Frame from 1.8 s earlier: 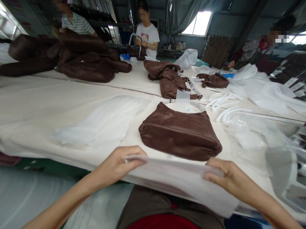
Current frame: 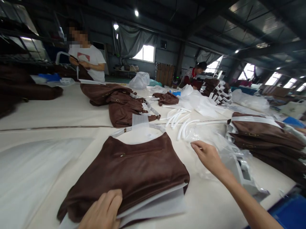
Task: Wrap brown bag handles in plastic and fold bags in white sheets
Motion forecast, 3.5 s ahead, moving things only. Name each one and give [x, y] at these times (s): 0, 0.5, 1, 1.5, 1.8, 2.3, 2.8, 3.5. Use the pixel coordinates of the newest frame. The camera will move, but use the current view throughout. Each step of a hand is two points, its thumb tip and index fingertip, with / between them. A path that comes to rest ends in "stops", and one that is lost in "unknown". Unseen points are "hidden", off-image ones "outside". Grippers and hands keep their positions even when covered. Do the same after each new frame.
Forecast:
brown leather handbag: [129, 175] [130, 174] [130, 173] [140, 176] [144, 176] [138, 179] [131, 177] [142, 177]
wide white foam sheet: [146, 207] [145, 205] [144, 203] [151, 205] [144, 213] [147, 217] [144, 206] [144, 212]
white foam tube: [185, 129] [185, 117] [186, 104] outside outside [148, 206] [140, 203] [139, 209]

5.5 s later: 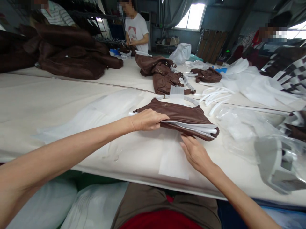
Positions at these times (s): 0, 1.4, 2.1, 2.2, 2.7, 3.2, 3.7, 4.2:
brown leather handbag: [178, 117] [170, 126] [173, 125] stops
wide white foam sheet: [184, 128] [174, 148] stops
long white foam band: [174, 159] [174, 159] [172, 80] [174, 80] [174, 119] [175, 124] [176, 125] [176, 128]
left hand: [157, 122]/[168, 119] [171, 137]/[177, 125] [169, 136]/[175, 126] [167, 133]/[171, 121] [163, 136]/[173, 133] [170, 143]/[174, 136] [170, 145]/[174, 138] [169, 138]/[173, 137]
right hand: [181, 145]/[177, 137] [183, 111]/[181, 109] [178, 85]/[179, 87] [179, 93]/[180, 94] [181, 136]/[173, 130] [186, 175]/[172, 162] [181, 169]/[168, 165] [178, 132]/[183, 140]

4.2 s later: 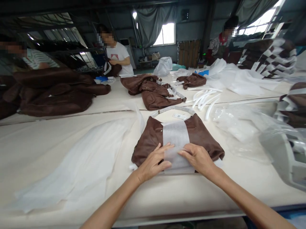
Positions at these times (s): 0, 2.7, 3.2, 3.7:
right hand: [180, 151]/[188, 159] outside [213, 180]/[220, 190] [186, 142]/[185, 140]

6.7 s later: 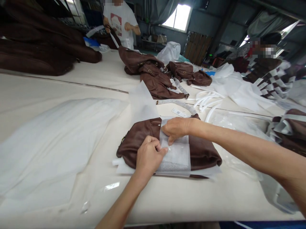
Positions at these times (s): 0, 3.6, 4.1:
thin white foam sheet: [142, 104] [144, 113] [104, 102]
left hand: [165, 149]/[159, 155] [130, 134]/[134, 123] [66, 129]/[79, 112]
right hand: [171, 139]/[170, 136] [237, 131]/[231, 131] [164, 99]/[162, 101]

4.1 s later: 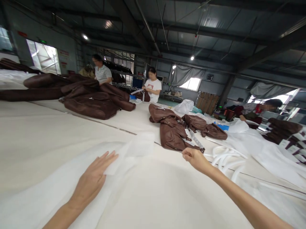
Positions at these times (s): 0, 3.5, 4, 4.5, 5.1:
thin white foam sheet: [134, 150] [183, 146] stops
brown leather handbag: [162, 114] outside outside outside outside
right hand: [185, 156]/[183, 157] [223, 214]/[219, 197] outside outside [237, 213]/[233, 214]

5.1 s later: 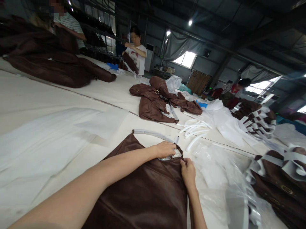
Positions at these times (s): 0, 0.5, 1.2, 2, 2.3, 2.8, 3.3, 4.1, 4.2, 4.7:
brown leather handbag: [141, 188] [134, 199] [124, 201] [115, 204] [106, 190] [123, 160] [129, 154] [109, 178] [106, 183] [95, 186]
small white foam piece: hidden hidden hidden hidden hidden hidden [211, 186] [204, 217] [185, 204] [167, 197]
left hand: [171, 155]/[172, 156] [170, 155]/[169, 154] [141, 175]/[150, 167] [176, 170]/[177, 170] [172, 174]/[173, 172] [171, 167]/[166, 174] [171, 166]/[167, 169] [169, 168]/[168, 171] [169, 169]/[168, 172] [168, 170]/[167, 175]
right hand: [183, 160]/[181, 161] [184, 160]/[182, 162] [173, 180]/[170, 183] [175, 184]/[167, 190] [172, 160]/[169, 165] [207, 197]/[203, 200] [223, 173]/[221, 173] [209, 193]/[209, 195] [187, 179]/[187, 182] [182, 193]/[183, 193]

